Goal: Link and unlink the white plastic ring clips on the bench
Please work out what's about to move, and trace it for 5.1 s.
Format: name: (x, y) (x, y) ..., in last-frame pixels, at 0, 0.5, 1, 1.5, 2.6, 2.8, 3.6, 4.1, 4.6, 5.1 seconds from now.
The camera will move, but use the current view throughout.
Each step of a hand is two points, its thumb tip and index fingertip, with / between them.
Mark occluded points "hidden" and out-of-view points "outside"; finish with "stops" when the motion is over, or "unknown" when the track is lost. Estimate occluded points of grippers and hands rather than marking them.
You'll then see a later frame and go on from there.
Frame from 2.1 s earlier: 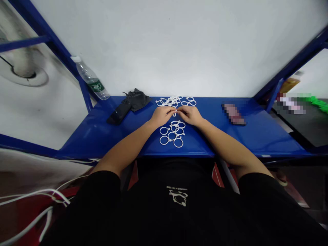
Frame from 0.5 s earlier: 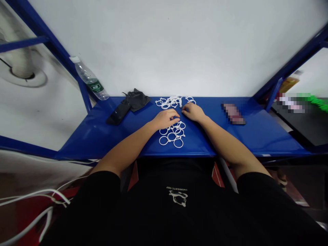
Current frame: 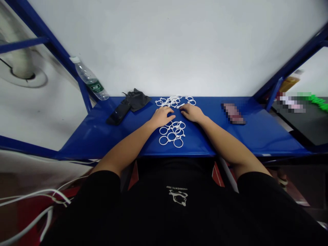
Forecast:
white plastic ring clip: (181, 106) (179, 109) (177, 110) (177, 115) (181, 120) stops
white plastic ring clip: (192, 103) (192, 103) (192, 103) (192, 103) (186, 107) (182, 103) (175, 109) (174, 111) (176, 113) (177, 116)
left hand: (174, 116)/(174, 113) (175, 117)/(174, 113) (174, 111)/(176, 110) (175, 112)/(177, 113) (179, 118)/(181, 118) (177, 116)/(179, 113) (174, 110)/(174, 110) (174, 110)/(174, 111) (176, 110)/(174, 112) (178, 116)/(180, 117)
right hand: (182, 112)/(179, 110) (181, 112)/(180, 112) (175, 112)/(177, 115) (175, 112)/(177, 116) (188, 109)/(184, 109) (185, 106)/(180, 101) (176, 111)/(173, 110) (177, 110)/(173, 111) (177, 107)/(175, 109) (187, 107)/(185, 104)

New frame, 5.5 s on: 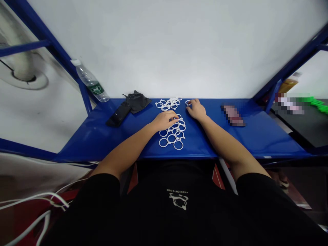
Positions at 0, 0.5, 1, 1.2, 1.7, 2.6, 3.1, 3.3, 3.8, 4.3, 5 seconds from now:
white plastic ring clip: (189, 103) (182, 107) (175, 111) (175, 111) (175, 111) (176, 116) hidden hidden hidden (176, 117) (176, 117)
white plastic ring clip: hidden hidden hidden hidden hidden (169, 108) (177, 112) (175, 111) (177, 111) (175, 110) (174, 111)
left hand: (178, 120)/(178, 119) (175, 116)/(176, 113) (174, 112)/(175, 110) (175, 113)/(176, 111) (173, 112)/(175, 110) (166, 111)/(170, 108) (177, 116)/(176, 117) (177, 117)/(175, 115) (176, 113)/(178, 112) (174, 111)/(175, 111) (173, 110)/(174, 110)
right hand: (188, 107)/(187, 103) (180, 109)/(178, 108) (176, 113)/(172, 112) (176, 113)/(173, 113) (176, 111)/(174, 111) (177, 114)/(175, 113) (178, 110)/(173, 105) (177, 112)/(173, 107) (178, 111)/(176, 107) (177, 112)/(175, 112) (176, 113)/(175, 113)

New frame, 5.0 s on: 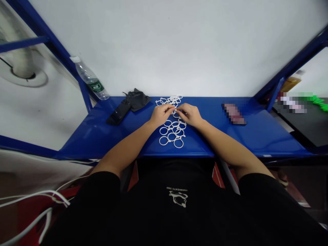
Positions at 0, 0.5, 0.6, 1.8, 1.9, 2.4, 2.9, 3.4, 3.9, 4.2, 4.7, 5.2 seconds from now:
white plastic ring clip: (175, 109) (176, 108) (176, 108) (177, 109) (178, 112) (174, 118) (174, 118) hidden hidden hidden hidden hidden
white plastic ring clip: hidden hidden hidden hidden hidden (171, 106) (175, 108) (175, 114) (175, 114) (173, 118) (173, 118) hidden
white plastic ring clip: hidden hidden hidden hidden hidden hidden hidden hidden hidden (175, 104) (176, 106) (177, 114)
left hand: (174, 108)/(175, 108) (174, 110)/(177, 109) (174, 109)/(177, 108) (169, 111)/(169, 110) (169, 112)/(169, 111) (170, 110)/(172, 110) (175, 112)/(177, 107) (174, 110)/(174, 112) (173, 109)/(173, 110) (170, 111)/(173, 107) (171, 113)/(173, 108) (174, 116)/(176, 115)

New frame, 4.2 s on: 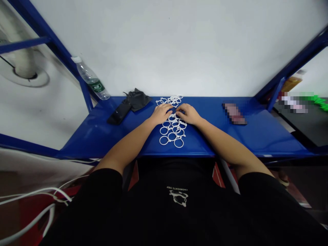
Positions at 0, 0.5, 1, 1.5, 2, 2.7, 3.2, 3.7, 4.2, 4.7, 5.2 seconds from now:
white plastic ring clip: (175, 104) (176, 106) (177, 114) (176, 111) (175, 112) (179, 115) (180, 115) (180, 115) (180, 115) (180, 115) hidden
white plastic ring clip: (159, 103) (159, 103) (159, 103) (159, 103) (159, 103) (161, 106) (170, 108) (174, 106) (175, 109) hidden hidden
left hand: (171, 111)/(174, 107) (171, 112)/(173, 108) (174, 115)/(176, 115) (174, 112)/(175, 111) (174, 112)/(174, 114) (164, 108)/(161, 107) (169, 106)/(170, 107) (173, 109)/(177, 105) (176, 110)/(175, 110) (171, 109)/(172, 109) (172, 111)/(173, 110)
right hand: (176, 113)/(175, 112) (179, 111)/(174, 108) (179, 114)/(176, 113) (177, 110)/(175, 111) (176, 111)/(174, 113) (178, 113)/(176, 114) (176, 110)/(175, 107) (178, 111)/(176, 110) (177, 111)/(173, 110) (179, 107)/(176, 100) (180, 108)/(176, 103)

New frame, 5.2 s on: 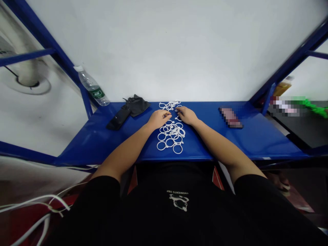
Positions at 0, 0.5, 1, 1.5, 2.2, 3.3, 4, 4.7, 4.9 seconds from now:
white plastic ring clip: (178, 108) (180, 113) (173, 114) (174, 116) hidden hidden hidden hidden hidden
white plastic ring clip: hidden hidden hidden hidden hidden (177, 107) (177, 110) (172, 116) (172, 116)
left hand: (170, 116)/(171, 115) (172, 119)/(173, 117) (171, 114)/(172, 114) (173, 114)/(173, 115) (166, 114)/(170, 113) (173, 115)/(173, 116) (174, 120)/(176, 119) (171, 116)/(173, 116) (171, 116)/(173, 117)
right hand: (178, 113)/(174, 108) (180, 115)/(177, 111) (174, 115)/(170, 113) (176, 114)/(174, 115) (178, 115)/(176, 112) (174, 116)/(172, 116) (177, 113)/(176, 105) (173, 116)/(171, 116) (173, 115)/(172, 117)

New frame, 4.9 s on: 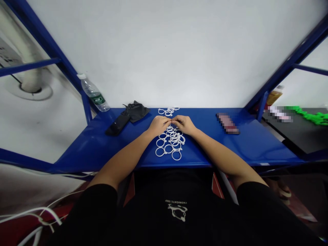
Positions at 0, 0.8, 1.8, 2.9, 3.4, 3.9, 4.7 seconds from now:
white plastic ring clip: (171, 122) (177, 123) (177, 123) hidden hidden hidden hidden
white plastic ring clip: hidden (175, 109) (174, 114) (176, 123) (175, 121) (174, 123) hidden
white plastic ring clip: hidden hidden (162, 112) (162, 112) (166, 117) stops
left hand: (170, 122)/(172, 123) (169, 122)/(169, 118) (168, 123)/(168, 120) (170, 122)/(167, 118) (168, 118)/(168, 116) (172, 121)/(173, 122) (170, 123)/(174, 121)
right hand: (172, 121)/(171, 123) (179, 114)/(175, 107) (176, 117)/(172, 110) (174, 120)/(173, 120) (175, 119)/(172, 118) (173, 121)/(173, 122) (178, 124)/(175, 123)

